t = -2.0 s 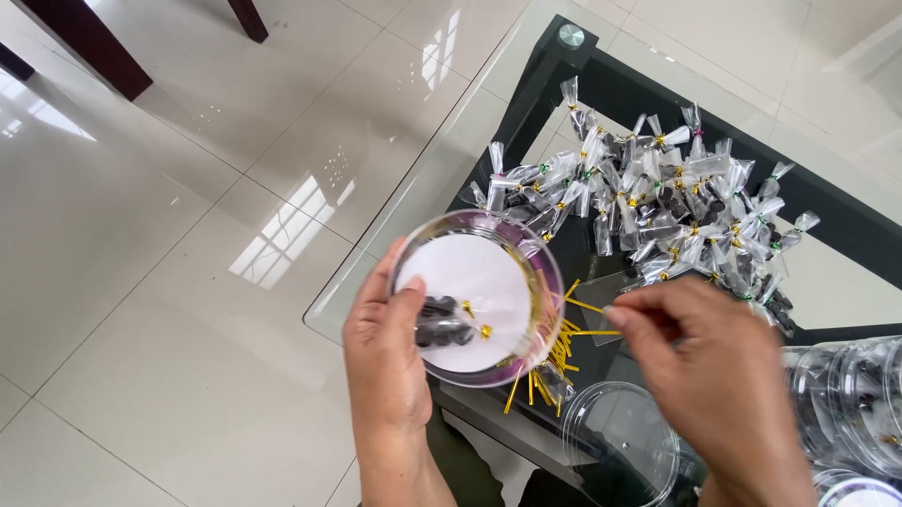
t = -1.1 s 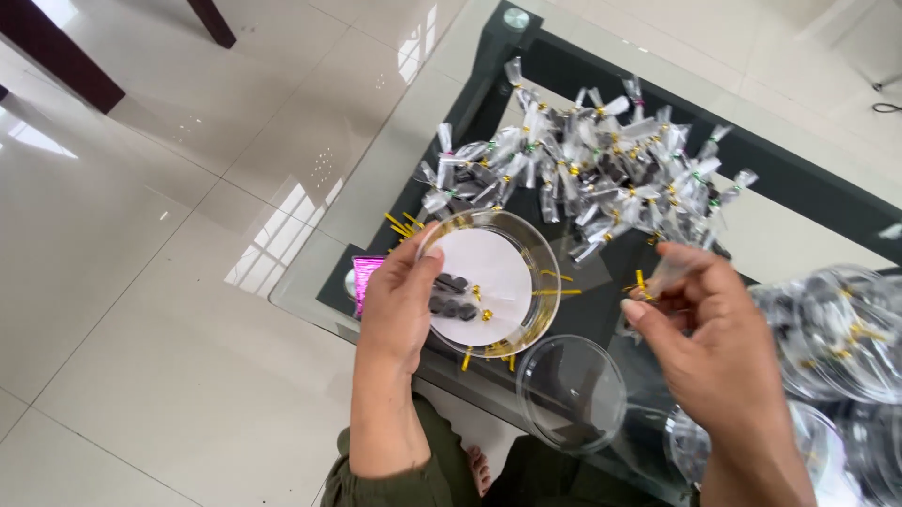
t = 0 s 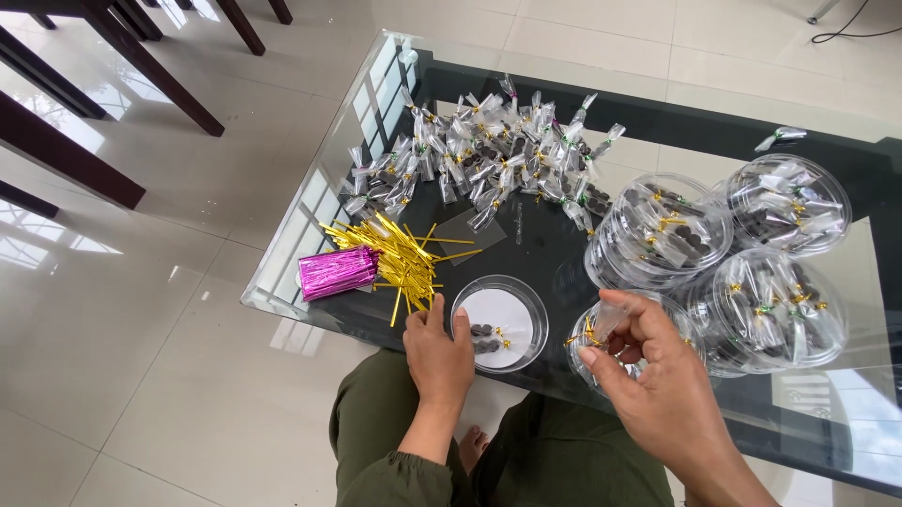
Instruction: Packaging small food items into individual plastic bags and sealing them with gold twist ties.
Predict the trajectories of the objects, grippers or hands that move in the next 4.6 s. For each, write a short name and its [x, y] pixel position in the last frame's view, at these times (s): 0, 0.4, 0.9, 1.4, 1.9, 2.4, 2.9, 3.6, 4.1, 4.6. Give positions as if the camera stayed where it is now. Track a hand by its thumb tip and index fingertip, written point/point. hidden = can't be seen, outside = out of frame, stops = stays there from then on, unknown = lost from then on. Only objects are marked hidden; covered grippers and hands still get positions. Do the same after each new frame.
clear candy packet with gold tie: [598, 338] [561, 404] [550, 444] [549, 485] outside outside outside outside [515, 487] outside
left hand: [460, 313]/[436, 295] [529, 424]/[551, 387] [546, 466]/[539, 434] [532, 486]/[532, 465] outside outside outside outside [522, 500]/[501, 484] outside/[518, 473]
right hand: [586, 352]/[600, 296] [558, 429]/[562, 333] [594, 494]/[597, 451] outside/[584, 506] outside outside/[577, 506] [584, 506]/[574, 505] [572, 504]/[564, 506] outside outside

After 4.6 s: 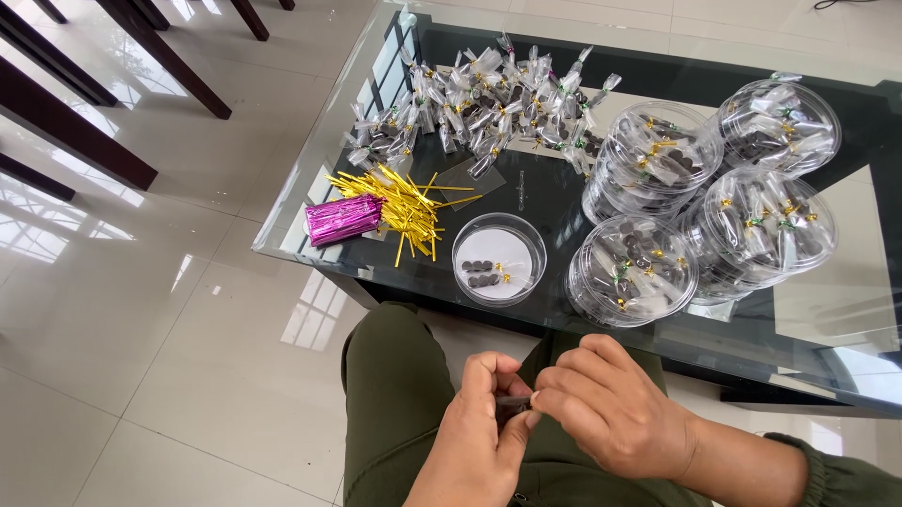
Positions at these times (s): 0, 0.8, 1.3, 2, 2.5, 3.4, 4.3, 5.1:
clear candy packet with gold tie: [514, 406] [516, 373] [538, 414] [508, 360] [521, 350] [620, 292] [652, 338] [622, 379]
left hand: [531, 413]/[518, 375] [516, 384]/[502, 372] [535, 424]/[527, 380] [510, 373]/[501, 351] [523, 365]/[524, 350] [607, 304]/[606, 290] [636, 337]/[635, 333] [611, 381]/[615, 383]
right hand: [549, 398]/[546, 401] [535, 393]/[536, 389] [556, 406]/[556, 412] [521, 364]/[523, 367] [531, 362]/[518, 367] [639, 299]/[627, 293] [681, 346]/[685, 343] [654, 451]/[665, 405]

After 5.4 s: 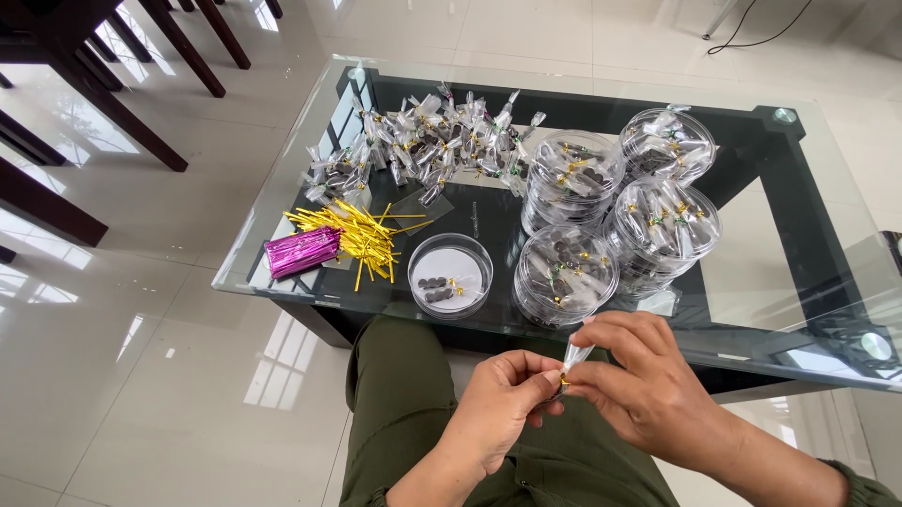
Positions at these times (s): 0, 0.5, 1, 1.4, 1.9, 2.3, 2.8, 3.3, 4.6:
clear candy packet with gold tie: [568, 370] [569, 368] [572, 379] [577, 373] [590, 385] [564, 349] [576, 360] [581, 348] [548, 344]
left hand: [559, 374]/[564, 375] [565, 363]/[562, 378] [567, 365]/[566, 380] [566, 359]/[567, 382] [577, 396]/[591, 393] [561, 377]/[554, 350] [556, 372]/[562, 357] [562, 364]/[572, 348] [545, 369]/[546, 340]
right hand: [570, 385]/[575, 383] [596, 377]/[576, 373] [595, 384]/[582, 375] [596, 375]/[591, 377] [595, 375]/[588, 385] [610, 352]/[584, 370] [580, 365]/[576, 385] [572, 364]/[570, 369] [565, 358]/[558, 361]

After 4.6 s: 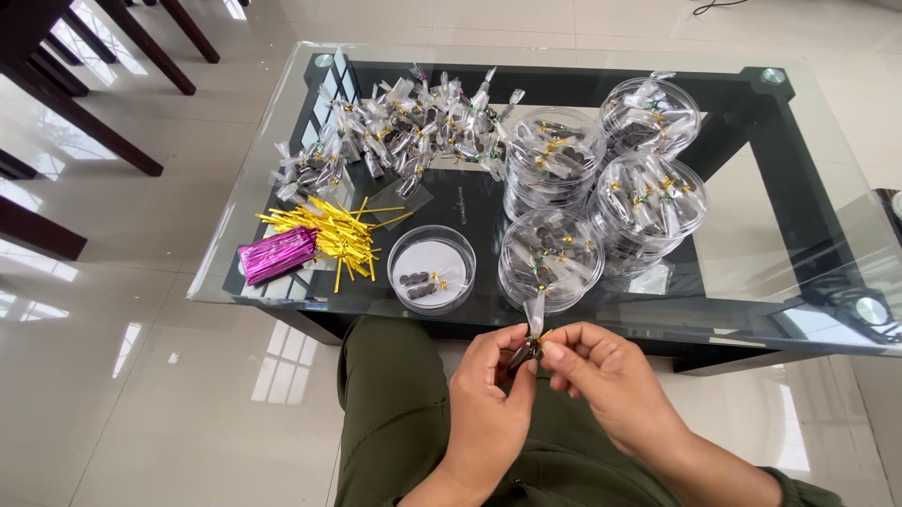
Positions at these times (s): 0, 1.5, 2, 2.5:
clear candy packet with gold tie: [531, 335] [475, 371] [458, 377] [434, 448]
left hand: [528, 362]/[528, 332] [381, 363]/[381, 357] [362, 356]/[363, 361] unknown

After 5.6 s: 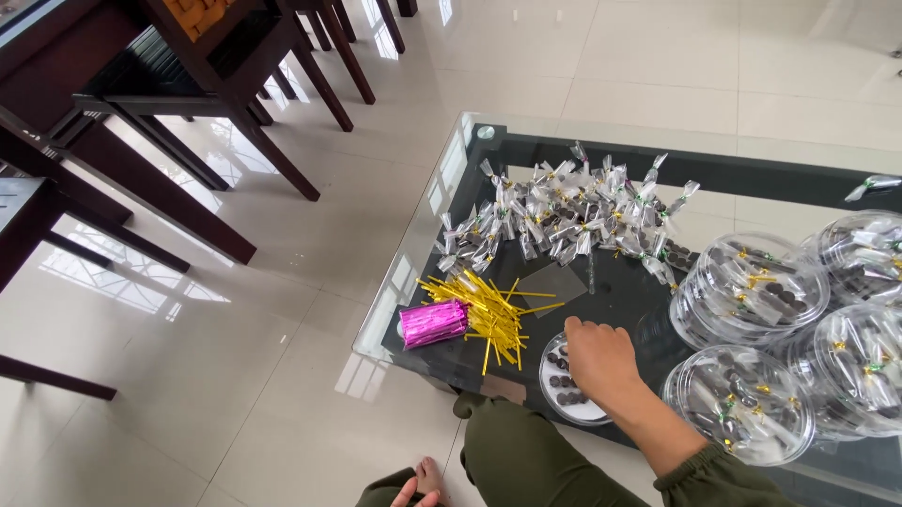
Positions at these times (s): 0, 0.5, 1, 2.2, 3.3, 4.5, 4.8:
clear candy packet with gold tie: hidden [537, 236] [525, 268] hidden outside [513, 499] [498, 491]
clear candy packet with gold tie: hidden hidden hidden [518, 234] [509, 444] [491, 479] [480, 473]
right hand: [577, 345]/[581, 350] [541, 249]/[538, 236] [552, 289]/[546, 281] [527, 260]/[521, 261] [527, 442]/[515, 424] [579, 257]/[597, 243] [602, 279]/[613, 261]

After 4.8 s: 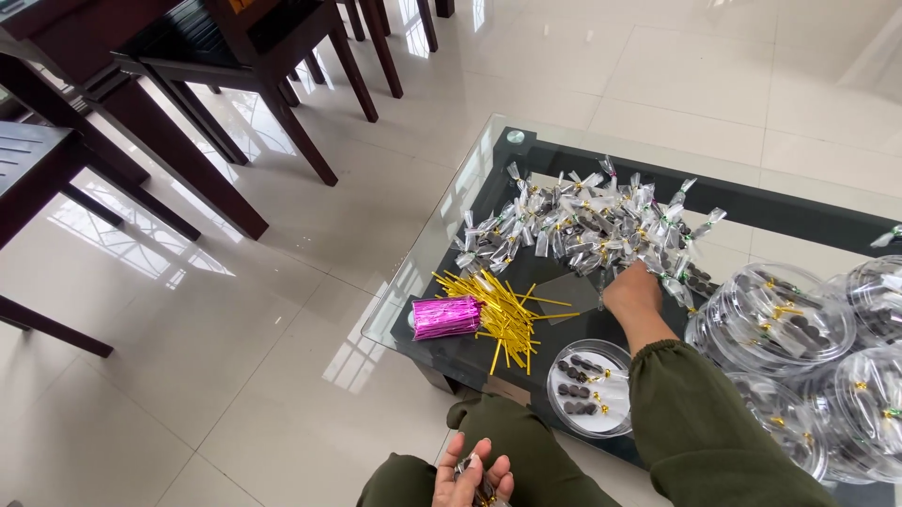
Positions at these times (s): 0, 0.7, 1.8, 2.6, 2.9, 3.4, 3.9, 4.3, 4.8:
clear candy packet with gold tie: [492, 497] outside [598, 486] [550, 426] [536, 405] [575, 378] [587, 382] [601, 389] [601, 389]
clear candy packet with gold tie: [475, 477] [489, 484] [570, 441] [580, 343] [582, 348] [586, 349] stops
left hand: [475, 461]/[460, 441] [489, 452]/[478, 442] [564, 414]/[545, 387] [541, 383]/[522, 359] [519, 377]/[514, 357] [533, 381]/[552, 364] [547, 383]/[525, 354] [552, 386]/[527, 357] [546, 378]/[521, 352]
right hand: [618, 298]/[630, 281] [580, 411]/[605, 359] [582, 449]/[576, 423] [607, 342]/[585, 340] [593, 344]/[585, 334] [566, 372]/[572, 353] [586, 369]/[574, 364] [602, 305]/[598, 293] [629, 300]/[621, 307]

